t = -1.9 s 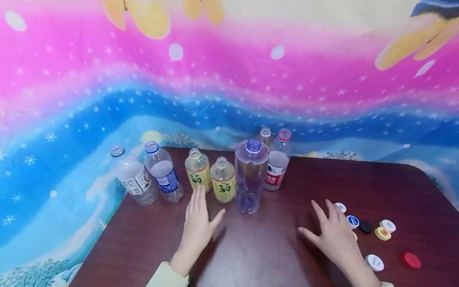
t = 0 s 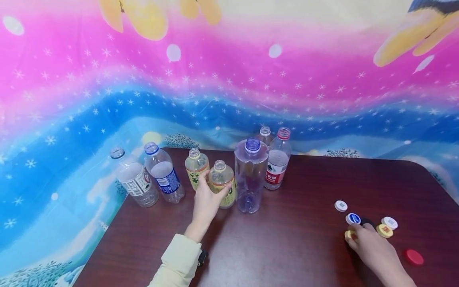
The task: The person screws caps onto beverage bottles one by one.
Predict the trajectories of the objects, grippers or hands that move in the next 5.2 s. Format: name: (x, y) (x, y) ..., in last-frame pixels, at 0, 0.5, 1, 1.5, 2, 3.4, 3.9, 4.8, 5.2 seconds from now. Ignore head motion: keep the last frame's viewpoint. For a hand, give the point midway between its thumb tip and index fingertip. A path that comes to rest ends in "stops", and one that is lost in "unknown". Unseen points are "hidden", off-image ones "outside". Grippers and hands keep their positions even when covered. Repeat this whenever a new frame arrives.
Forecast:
small yellow-label bottle: (223, 185) (218, 200) (247, 224) (268, 227) stops
yellow bottle cap: (350, 235) (344, 221) (318, 210) (288, 207) (276, 208) stops
left hand: (222, 178) (216, 192) (250, 219) (273, 224) stops
right hand: (352, 235) (345, 221) (317, 211) (285, 208) (273, 209) (274, 210) (276, 212) (273, 212) (270, 210)

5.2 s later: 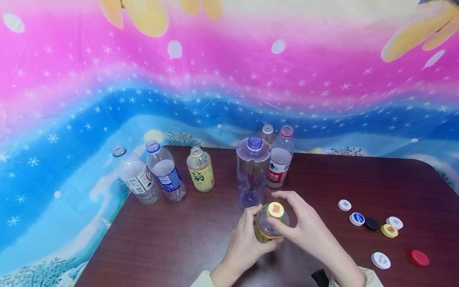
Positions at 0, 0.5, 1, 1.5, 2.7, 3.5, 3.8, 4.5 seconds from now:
small yellow-label bottle: (270, 226) (270, 226) (270, 226) (271, 225) (270, 225) (270, 225) (269, 225) (286, 219)
yellow bottle cap: (275, 210) (276, 210) (275, 210) (275, 209) (275, 209) (275, 208) (275, 207) (289, 198)
left hand: (274, 223) (274, 224) (274, 224) (275, 223) (274, 224) (273, 223) (273, 222) (288, 213)
right hand: (272, 209) (275, 211) (272, 209) (275, 211) (272, 210) (273, 209) (273, 208) (311, 194)

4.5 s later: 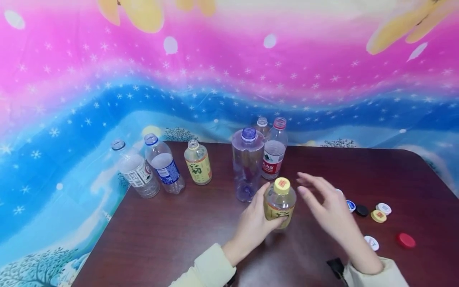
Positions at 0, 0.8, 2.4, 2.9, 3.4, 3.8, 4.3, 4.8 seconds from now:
small yellow-label bottle: (279, 206) (304, 172) (300, 169) (296, 171) stops
yellow bottle cap: (282, 185) (310, 153) (304, 151) stops
yellow bottle cap: (379, 215) (379, 215) (378, 217) (375, 213) (372, 208) (369, 205) (354, 203) (350, 204)
left hand: (281, 201) (303, 168) (299, 168) (304, 202) (231, 181) (201, 152) (199, 153) (199, 155)
right hand: (302, 181) (384, 209) (382, 220) unknown

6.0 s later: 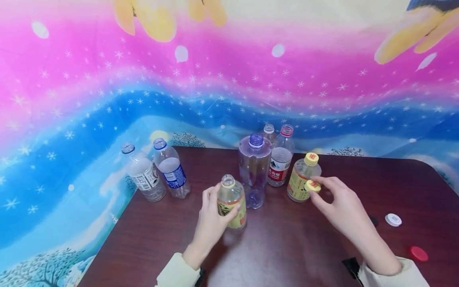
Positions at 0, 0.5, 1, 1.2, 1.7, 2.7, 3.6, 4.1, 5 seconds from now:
small yellow-label bottle: (232, 203) (263, 215) (270, 216) stops
yellow bottle cap: (313, 186) (287, 189) (276, 192) (274, 194) stops
left hand: (233, 194) (265, 208) (275, 212) stops
right hand: (314, 186) (287, 189) (277, 194) (275, 195) stops

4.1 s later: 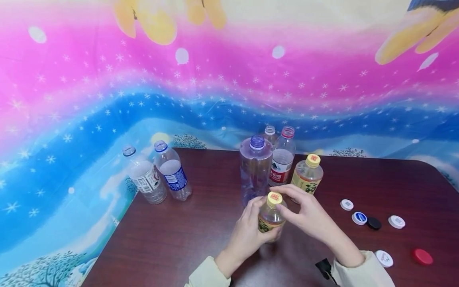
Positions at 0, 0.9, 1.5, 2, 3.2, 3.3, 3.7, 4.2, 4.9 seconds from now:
yellow bottle cap: (275, 198) (274, 198) (274, 198) (275, 198) (275, 199) (275, 198) (274, 198) (275, 198) (264, 197)
left hand: (276, 216) (277, 216) (277, 216) (276, 216) (276, 215) (277, 215) (277, 214) (277, 214) (267, 214)

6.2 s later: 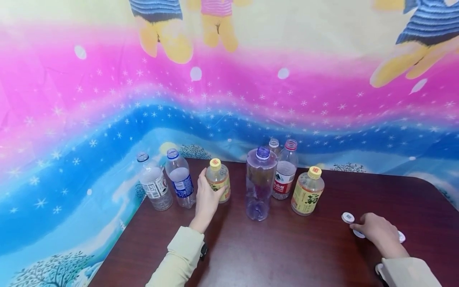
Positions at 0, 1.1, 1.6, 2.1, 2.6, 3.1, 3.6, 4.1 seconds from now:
clear blue-label bottle: (181, 179) (181, 179) (181, 179) (181, 178) (182, 178) (189, 188) (228, 205) (266, 213)
blue and white bottle cap: (358, 233) (361, 229) (362, 223) (364, 223) (366, 218) (357, 202) (329, 189) (299, 185)
left hand: (218, 177) (217, 178) (200, 180) (176, 168) (179, 170) (186, 177) (228, 196) (268, 206)
right hand: (359, 231) (365, 235) (364, 225) (367, 224) (367, 218) (356, 203) (330, 190) (298, 185)

